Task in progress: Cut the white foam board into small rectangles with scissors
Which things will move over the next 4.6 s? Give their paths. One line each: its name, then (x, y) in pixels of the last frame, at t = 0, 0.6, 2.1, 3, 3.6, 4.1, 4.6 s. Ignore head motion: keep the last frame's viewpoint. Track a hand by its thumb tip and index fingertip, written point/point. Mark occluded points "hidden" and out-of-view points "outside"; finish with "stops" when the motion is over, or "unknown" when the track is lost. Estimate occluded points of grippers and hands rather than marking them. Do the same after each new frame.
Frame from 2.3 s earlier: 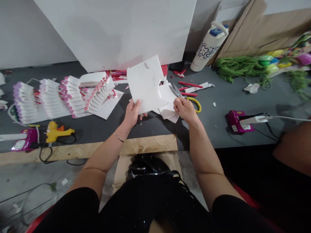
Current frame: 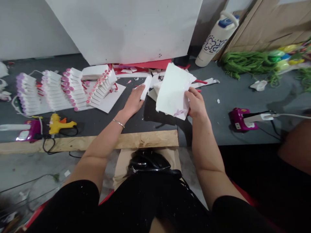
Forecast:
large notched white foam sheet with pale green back: (158, 94) (153, 83) (173, 65) (147, 81) (141, 79) (140, 79) (89, 58)
thin pale purple tape strip: (171, 111) (168, 104) (185, 93) (173, 100) (167, 99) (169, 98) (204, 85)
elongated white foam offcut: (146, 87) (140, 88) stops
left hand: (147, 100)/(145, 88) (150, 95)/(149, 97) (146, 91)/(146, 98) (144, 94)/(144, 94) (140, 91)/(140, 90) (138, 88)/(139, 85) (100, 78)/(105, 72)

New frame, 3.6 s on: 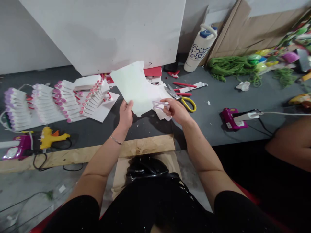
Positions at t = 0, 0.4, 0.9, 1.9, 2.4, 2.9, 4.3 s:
large notched white foam sheet with pale green back: (135, 87) (133, 88) (81, 73) (150, 113) (130, 129) (144, 119) (192, 69)
scissors with red and yellow handles: (181, 100) (181, 100) (181, 100) (181, 100) (179, 101) (180, 101) (217, 98)
thin pale purple tape strip: (161, 105) (162, 104) (195, 89) hidden hidden hidden hidden
elongated white foam offcut: (133, 97) (133, 97) (133, 97) (133, 97) (133, 97) (133, 97) (152, 96)
left hand: (133, 99)/(134, 98) (131, 97)/(132, 93) (93, 90)/(98, 84) (124, 109)/(126, 101) (115, 108)/(113, 118) (127, 119)/(122, 120) (152, 107)/(153, 102)
right hand: (162, 100)/(160, 105) (169, 97)/(168, 106) (195, 85)/(185, 93) (156, 116)/(166, 113) (182, 107)/(182, 104) (179, 108)/(186, 102) (202, 98)/(212, 95)

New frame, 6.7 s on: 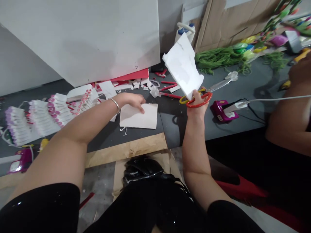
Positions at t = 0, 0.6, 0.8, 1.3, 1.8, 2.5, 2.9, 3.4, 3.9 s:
large notched white foam sheet with pale green back: (184, 66) (188, 65) (182, 68) (178, 73) (174, 77) (167, 84) (166, 86) (176, 79) (174, 81)
scissors with red and yellow handles: (204, 95) (204, 97) (201, 96) (198, 96) (196, 97) (192, 98) (192, 97) (199, 97) (196, 97)
stack of rectangular white foam boards: (139, 116) (110, 114) (116, 118) (121, 120) (123, 121) stops
left hand: (144, 114)/(144, 110) (103, 108)/(104, 107) (115, 115)/(113, 114) (118, 113)/(113, 107) (139, 92)/(136, 89) (128, 95)/(126, 95) (129, 105)/(132, 105) (135, 131)/(128, 117) (140, 91)/(139, 88)
right hand: (194, 90)/(200, 87) (196, 93)/(201, 91) (193, 92)/(199, 91) (189, 94)/(195, 92) (186, 95)/(192, 93) (181, 97)/(188, 95) (181, 98)/(188, 94) (188, 98)/(196, 93) (186, 97)/(194, 94)

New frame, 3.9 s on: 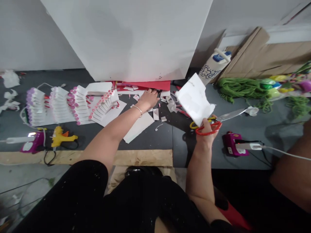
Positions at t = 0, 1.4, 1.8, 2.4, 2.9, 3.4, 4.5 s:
large notched white foam sheet with pale green back: (195, 99) (186, 102) (174, 108) (172, 109) (165, 114) (166, 116) (160, 98)
scissors with red and yellow handles: (214, 122) (211, 120) (201, 120) (198, 118) (192, 116) (195, 117) (192, 117)
left hand: (158, 98)/(157, 95) (152, 116)/(150, 122) (128, 127)/(128, 122) (132, 125)/(134, 126) (147, 130)/(144, 123) (145, 109)/(145, 111) (145, 112)/(143, 113)
right hand: (204, 119)/(211, 117) (198, 119)/(206, 116) (189, 121)/(196, 115) (186, 121)/(194, 117) (180, 121)/(187, 118) (182, 122)/(188, 114) (187, 113)/(188, 113)

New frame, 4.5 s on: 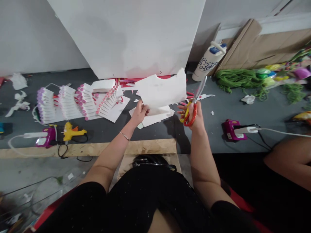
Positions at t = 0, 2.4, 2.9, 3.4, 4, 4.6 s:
large notched white foam sheet with pale green back: (161, 91) (173, 105) (165, 104) (161, 106) (159, 100) (159, 100)
scissors with red and yellow handles: (193, 106) (186, 110) (176, 106) (178, 102) (183, 101) (177, 107)
pleated strip of white foam pieces: hidden hidden hidden (86, 52) (153, 112) (156, 110)
right hand: (188, 102)/(189, 103) (174, 108)/(184, 113) (167, 105)/(170, 106) (166, 103)/(175, 102) (177, 97)/(174, 97) (165, 110)/(170, 101)

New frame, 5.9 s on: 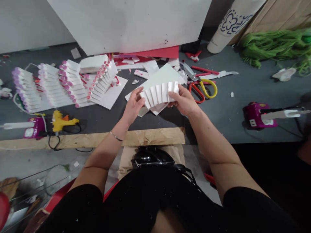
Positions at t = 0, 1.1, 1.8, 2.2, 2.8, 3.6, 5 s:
pleated strip of white foam pieces: (159, 94) (156, 101) (156, 101) (155, 100) (158, 100) (155, 106) (155, 105)
small folded white foam piece: hidden hidden hidden hidden hidden (165, 93) (180, 88)
left hand: (144, 101)/(144, 90) (157, 103)/(153, 96) (156, 101)/(153, 95) (157, 108)/(154, 94) (158, 105)/(156, 103) (159, 101)/(158, 102) (157, 103)/(157, 101)
right hand: (166, 92)/(167, 91) (158, 102)/(163, 87) (159, 102)/(165, 92) (161, 108)/(165, 97) (160, 103)/(159, 88) (164, 102)/(158, 89) (160, 104)/(156, 91)

